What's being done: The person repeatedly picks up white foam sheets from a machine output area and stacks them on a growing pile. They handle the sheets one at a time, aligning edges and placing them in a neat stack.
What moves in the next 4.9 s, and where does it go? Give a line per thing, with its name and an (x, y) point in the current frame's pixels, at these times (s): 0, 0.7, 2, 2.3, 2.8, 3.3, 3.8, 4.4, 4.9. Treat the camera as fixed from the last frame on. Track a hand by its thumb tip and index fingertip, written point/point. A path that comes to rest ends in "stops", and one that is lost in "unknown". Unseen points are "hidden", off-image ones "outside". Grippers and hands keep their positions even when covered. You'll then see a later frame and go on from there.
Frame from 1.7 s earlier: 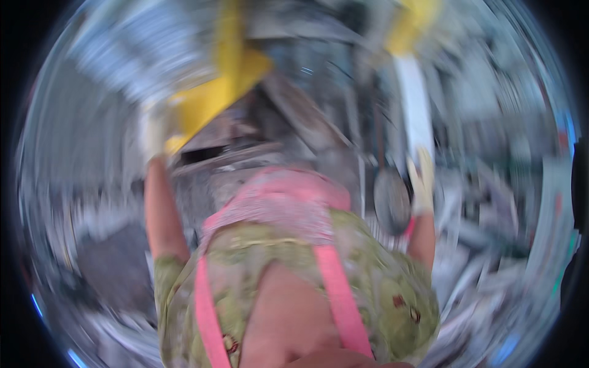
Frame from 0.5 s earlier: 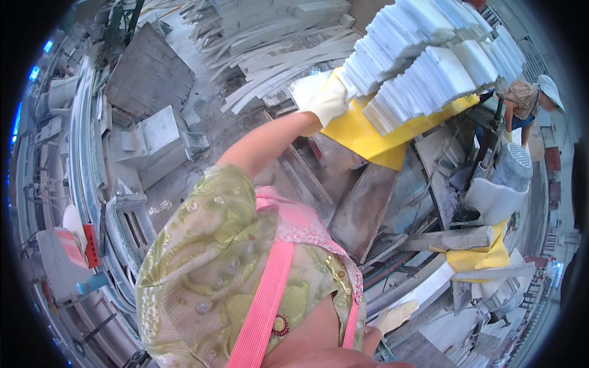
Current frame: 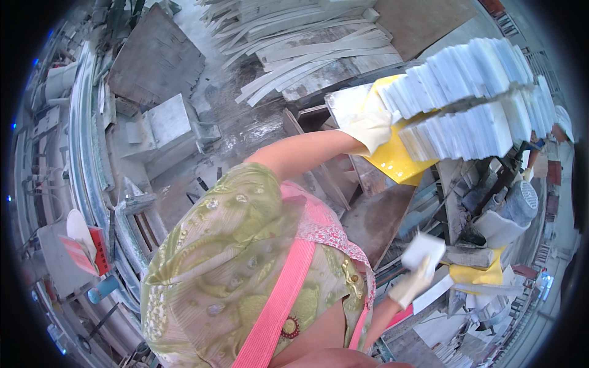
small stack of white tiles: (387, 109) (395, 126) (365, 104) (387, 110) (389, 110) (392, 117) (397, 126) (383, 114) (356, 112)
white rectangular tile: (423, 252) (389, 144) hidden hidden hidden hidden hidden hidden hidden
white rectangular tile: (425, 300) (425, 300) (425, 300) (425, 300) (435, 294) (432, 272) (395, 140) hidden hidden
left hand: (377, 137)/(380, 134) (408, 142)/(386, 132) (373, 117)/(369, 109) (386, 128)/(375, 112) (387, 129)/(376, 116) (394, 133)/(380, 124) (403, 137)/(385, 127) (391, 132)/(384, 102) (370, 111)/(359, 82)
right hand: (429, 255)/(428, 252) (371, 143)/(383, 133) (408, 303)/(418, 301) (419, 302)/(429, 300) (425, 293)/(440, 286) (433, 273)/(442, 267) (395, 138)/(398, 134) (418, 221)/(419, 212) (437, 273)/(441, 286)

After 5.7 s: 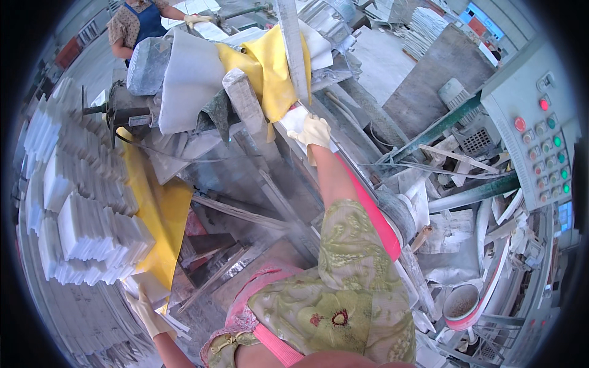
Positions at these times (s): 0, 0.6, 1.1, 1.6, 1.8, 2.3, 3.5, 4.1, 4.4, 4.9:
small stack of white tiles: (147, 288) (147, 285) (148, 287) (147, 286) (148, 289) (145, 293) (143, 270) (143, 273) stops
white rectangular tile: (298, 123) (344, 184) (350, 189) (352, 191) (347, 174) (335, 164) (147, 276) hidden hidden hidden
white rectangular tile: hidden (329, 157) (329, 157) (329, 157) (324, 158) (311, 147) (157, 253) hidden hidden hidden
left hand: (138, 283)/(125, 286) (138, 277)/(127, 274) (138, 279)/(129, 276) (135, 279)/(128, 278) (140, 280)/(133, 273) (137, 276)/(130, 267) (144, 265)/(131, 275) (156, 277)/(125, 264) (146, 279)/(124, 295) (145, 276)/(139, 291)
right hand: (290, 135)/(309, 120) (329, 176)/(343, 155) (353, 209)/(346, 180) (356, 194)/(352, 176) (345, 181)/(340, 169) (327, 168)/(324, 150) (159, 287)/(150, 261) (141, 257)/(137, 248) (131, 262)/(135, 262) (137, 268)/(136, 263)

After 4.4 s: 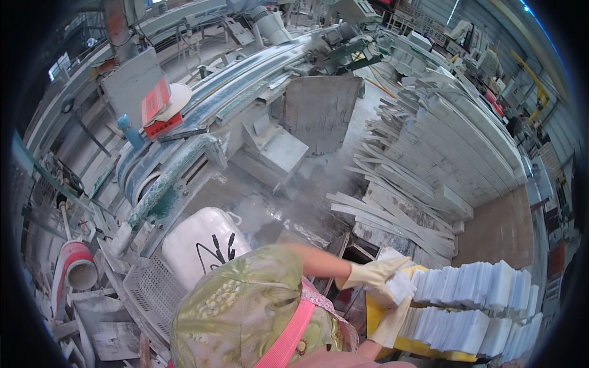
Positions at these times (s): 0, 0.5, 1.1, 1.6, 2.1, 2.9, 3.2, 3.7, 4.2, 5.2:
small stack of white tiles: (398, 288) (396, 286) (390, 287) (384, 296) (380, 297) (360, 311) (356, 299) (335, 226) (416, 230) (453, 222)
left hand: (391, 299)/(409, 261) (392, 294)/(394, 264) (374, 304)/(398, 276) (367, 283)/(392, 272) (350, 211)/(352, 210) (375, 202)/(375, 206) (384, 184)/(383, 188) (403, 154)/(400, 157) (427, 176)/(424, 178) (424, 201)/(421, 203)
right hand: (409, 299)/(405, 291) (402, 296)/(404, 289) (384, 301)/(403, 273) (387, 312)/(403, 284) (394, 304)/(407, 284) (344, 310)/(385, 312) (346, 288)/(374, 306) (333, 211)/(339, 232) (414, 224)/(422, 236) (451, 224)/(460, 223)

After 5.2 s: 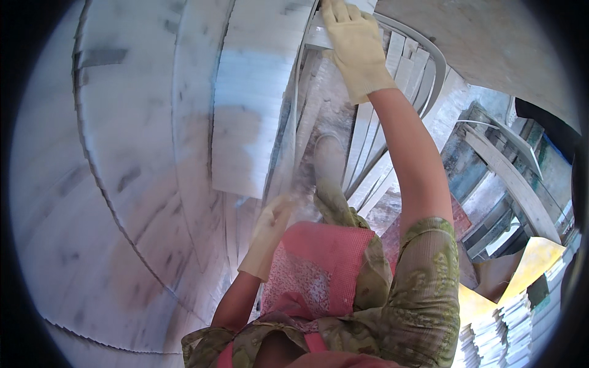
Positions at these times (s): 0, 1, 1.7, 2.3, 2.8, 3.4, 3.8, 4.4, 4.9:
left hand: (287, 210)/(287, 197) (313, 107)/(318, 102) (288, 124)/(296, 115) (288, 126)/(291, 120) (287, 123)/(290, 121) (289, 126)/(295, 120) (293, 130)/(297, 123) (288, 122)/(295, 114) (278, 119)/(286, 104)
right hand: (331, 40)/(329, 0) (323, 40)/outside (358, 42)/(376, 24) (359, 57)/(365, 42) (337, 68)/(340, 59) (324, 54)/(349, 39) (336, 50)/(359, 30) (318, 34)/(319, 9) (328, 36)/(320, 7)

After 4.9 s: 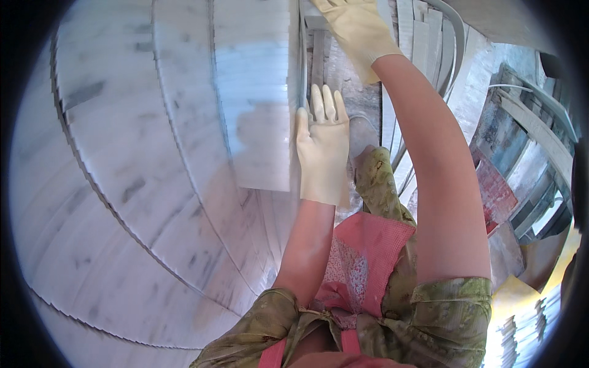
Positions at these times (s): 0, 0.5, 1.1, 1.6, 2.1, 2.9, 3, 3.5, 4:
left hand: (298, 108)/(305, 91) (309, 202)/(312, 191) (285, 310)/(289, 297) (306, 295)/(305, 286) (377, 300)/(374, 293) (449, 339)/(450, 335) (454, 338)/(455, 333) (490, 317)/(495, 313) (487, 306)/(491, 308)
right hand: (329, 14)/outside (403, 182)/(407, 171) (386, 282)/(387, 277) (389, 291)/(386, 291) (417, 287)/(412, 286) (438, 312)/(434, 308) (446, 315)/(442, 312) (495, 309)/(499, 308) (503, 298)/(511, 298)

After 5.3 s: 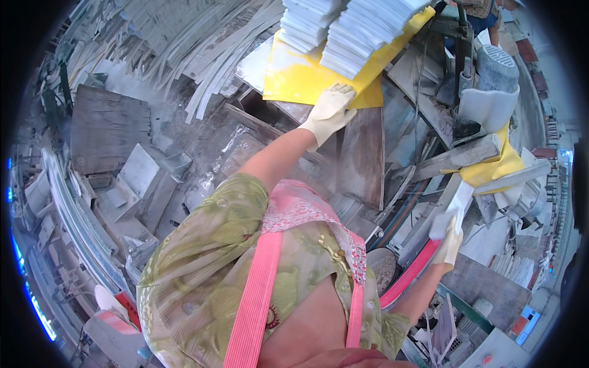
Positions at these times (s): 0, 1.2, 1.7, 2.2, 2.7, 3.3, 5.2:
white rectangular tile: (445, 224) (279, 76) (271, 70) stops
left hand: (354, 109)/(354, 94) (285, 64)/(278, 58) (279, 60)/(274, 52) (278, 60)/(271, 52) (282, 62)/(275, 53) (287, 64)/(282, 56) (283, 61)/(277, 51)
right hand: (452, 214)/(448, 216) (401, 196)/(402, 193) (396, 235)/(396, 234) stops

